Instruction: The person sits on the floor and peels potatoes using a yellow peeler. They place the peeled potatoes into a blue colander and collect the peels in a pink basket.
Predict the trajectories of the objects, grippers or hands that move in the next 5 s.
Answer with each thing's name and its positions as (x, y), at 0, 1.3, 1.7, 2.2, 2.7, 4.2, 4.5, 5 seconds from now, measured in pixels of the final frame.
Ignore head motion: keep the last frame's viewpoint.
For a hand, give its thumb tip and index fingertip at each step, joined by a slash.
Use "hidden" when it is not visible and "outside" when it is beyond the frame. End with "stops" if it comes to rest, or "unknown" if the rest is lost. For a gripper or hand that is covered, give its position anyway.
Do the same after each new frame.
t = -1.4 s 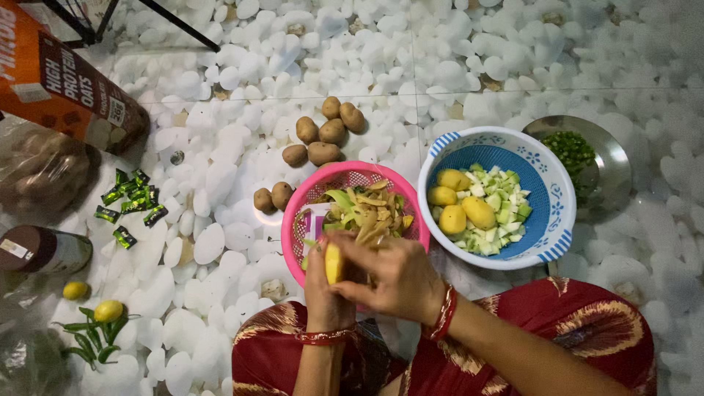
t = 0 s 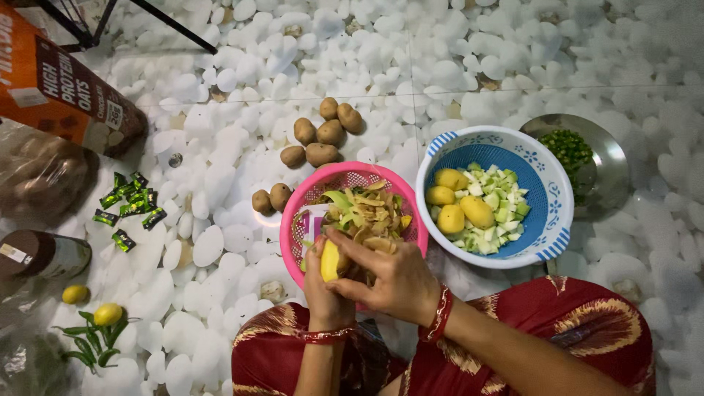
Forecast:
small potato: (331, 260) (337, 250) (343, 243) (340, 261) (343, 248) (345, 252) (328, 255) (330, 262)
left hand: (312, 250)/(340, 235) (310, 250)/(336, 233) (317, 241)/(342, 233) (325, 238)/(341, 236) (319, 243)/(337, 239) (323, 239)/(338, 245) (304, 237)/(333, 239) (325, 242)/(346, 226)
right hand: (336, 284)/(331, 229) (345, 266)/(339, 222) (342, 264)/(322, 245) (345, 246)/(332, 211) (347, 268)/(318, 249) (344, 278)/(315, 266) (348, 266)/(341, 218) (332, 282)/(321, 237)

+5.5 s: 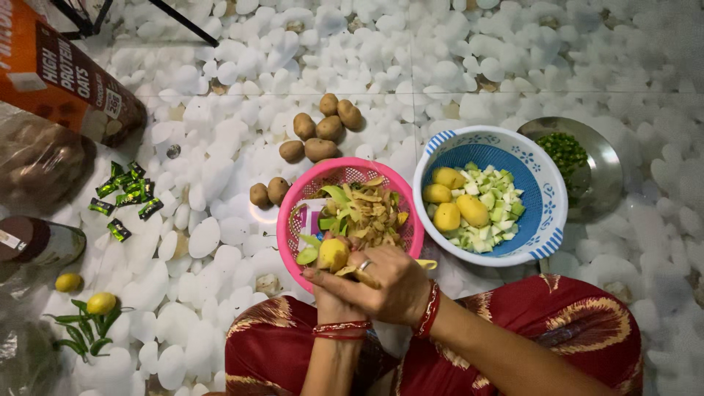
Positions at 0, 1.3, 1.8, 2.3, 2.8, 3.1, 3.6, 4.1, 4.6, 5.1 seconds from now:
small potato: (332, 255) (300, 243) (301, 251) (295, 257) (332, 299) (363, 384) (361, 366) (351, 276) (325, 265) (324, 262)
pale yellow peeler: (381, 267) (379, 229) (384, 235) stops
yellow-handled knife: hidden hidden hidden hidden hidden hidden hidden hidden (426, 352) (399, 247)
left hand: (320, 243)/(336, 242) (292, 250)/(298, 241) (291, 256)/(299, 245) (283, 254)/(300, 249) (321, 305)/(326, 298) (374, 389)/(361, 364) (374, 364)/(358, 351) (363, 266)/(354, 265) (324, 262)/(330, 261) (312, 257)/(317, 241)
right hand: (337, 279)/(310, 270) (379, 241)/(350, 215) (359, 225)/(367, 234) (604, 255)/(609, 255) (530, 300)/(532, 301) (540, 299)/(543, 300) (597, 324)/(598, 329) (465, 359)/(461, 336) (426, 362)/(426, 335) (400, 267)/(397, 259)

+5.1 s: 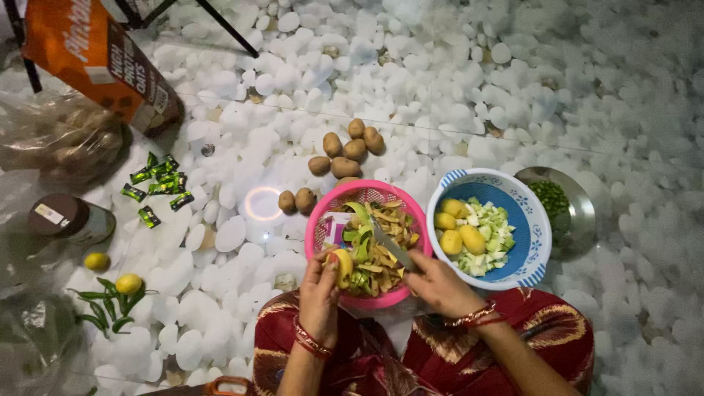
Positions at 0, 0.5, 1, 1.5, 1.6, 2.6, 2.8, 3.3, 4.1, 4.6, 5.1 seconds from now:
small potato: (341, 266) (344, 258) (343, 277) (344, 264) (337, 267) (358, 274) (361, 274) (354, 268) (345, 266) (435, 224) (438, 225)
yellow-handled knife: (405, 260) (395, 258) (376, 274) (360, 283) (375, 283) (378, 246) (377, 249) (380, 254) (381, 266) (356, 272) (362, 275)
left hand: (332, 261)/(335, 247) (336, 260)/(339, 250) (330, 254)/(350, 254) (329, 251)/(350, 253) (325, 249)/(347, 251) (349, 255)/(363, 255) (354, 257)/(367, 251) (357, 268)/(348, 244) (364, 267)/(356, 252) (460, 248)/(439, 220) (447, 295)/(435, 248)
right hand: (405, 278)/(401, 270) (394, 258)/(379, 252) (351, 309)/(372, 275) (357, 294)/(360, 293) (368, 280)/(362, 286) (378, 253)/(370, 262) (376, 254)/(366, 262) (380, 262)/(372, 268) (382, 258)/(366, 263) (370, 275)/(357, 271) (362, 283)/(358, 266)

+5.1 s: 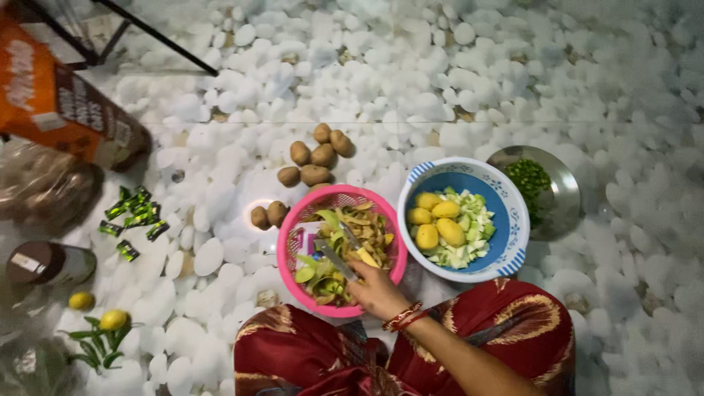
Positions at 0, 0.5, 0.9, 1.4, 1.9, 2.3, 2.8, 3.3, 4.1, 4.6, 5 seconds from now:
oblong potato: (319, 186) (319, 186) (319, 186) (319, 186) (310, 184) (304, 182) (296, 181) (286, 254) hidden hidden hidden
yellow-handled knife: (350, 274) (350, 272) (359, 257) (376, 241) (387, 230) (382, 224) (413, 213) (424, 241) stops
left hand: (400, 305)/(381, 258) (417, 393)/(428, 353) (382, 362)/(394, 334) (267, 214)/(264, 207) (331, 184)/(322, 182) (333, 182)/(323, 181) (302, 168)/(296, 181) (276, 237)/(290, 242) (322, 254)/(324, 249) (322, 253)/(322, 249) (331, 255)/(331, 251)
right hand: (348, 283)/(344, 266) (360, 284)/(358, 264) (366, 268)/(370, 248) (385, 251)/(386, 232) (394, 245)/(387, 222) (393, 244)/(389, 219) (417, 235)/(421, 212) (370, 275)/(373, 246) (359, 264)/(356, 247) (356, 267)/(355, 250) (354, 267)/(351, 252)

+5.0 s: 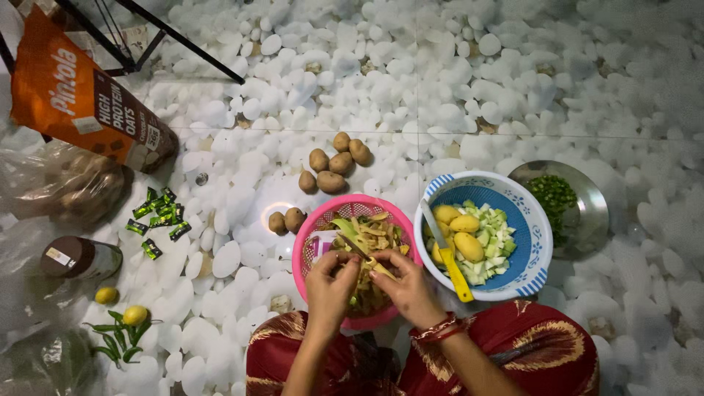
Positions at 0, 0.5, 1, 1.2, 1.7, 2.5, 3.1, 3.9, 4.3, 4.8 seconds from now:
oblong potato: hidden hidden (314, 278) (329, 284) (334, 289) (337, 277) (338, 269) (336, 271) (336, 274) (340, 269)
left hand: (351, 261)/(350, 257) (341, 252)/(332, 260) (300, 252)/(322, 254) (313, 262)/(336, 258) (320, 268)/(339, 258) (322, 257)/(344, 249) (326, 249)/(350, 243) (323, 250)/(350, 249) (323, 252)/(345, 242) (329, 254)/(353, 244)
right hand: (372, 275)/(370, 259) (379, 263)/(376, 256) (367, 274)/(354, 244) (337, 307)/(326, 258) (334, 320)/(331, 244) (338, 307)/(342, 249) (335, 298)/(329, 265) (336, 301)/(331, 263) (338, 303)/(341, 239) (339, 296)/(340, 266)

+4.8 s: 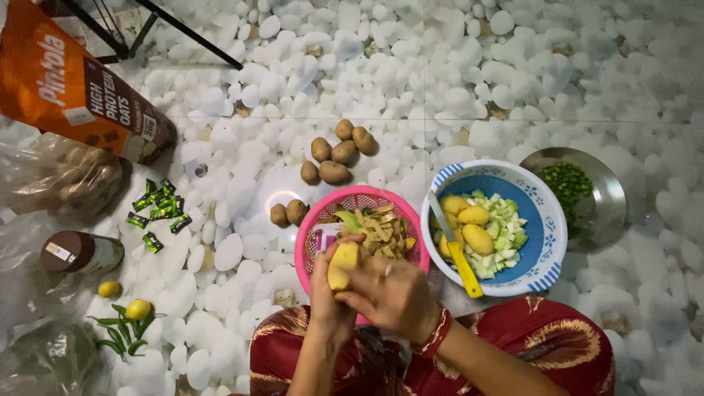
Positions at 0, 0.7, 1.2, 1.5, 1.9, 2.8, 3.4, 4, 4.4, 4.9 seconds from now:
oblong potato: (343, 265) (343, 269) (338, 271) (341, 265) (339, 273) (346, 255) (348, 252) (355, 251) (340, 268) (346, 262)
left hand: (332, 249)/(357, 239) (320, 255)/(349, 239) (325, 252)/(352, 244) (320, 251)/(351, 244) (324, 255)/(346, 239) (319, 244)/(351, 239) (318, 249)/(342, 236) (336, 244)/(354, 237) (320, 249)/(347, 243) (323, 242)/(340, 242)
right hand: (340, 296)/(342, 266) (337, 302)/(343, 231) (340, 302)/(339, 252) (343, 302)/(324, 282) (339, 310)/(345, 244) (348, 285)/(327, 269) (353, 280)/(328, 260) (366, 250)/(367, 216) (340, 300)/(337, 245) (349, 282)/(344, 243)

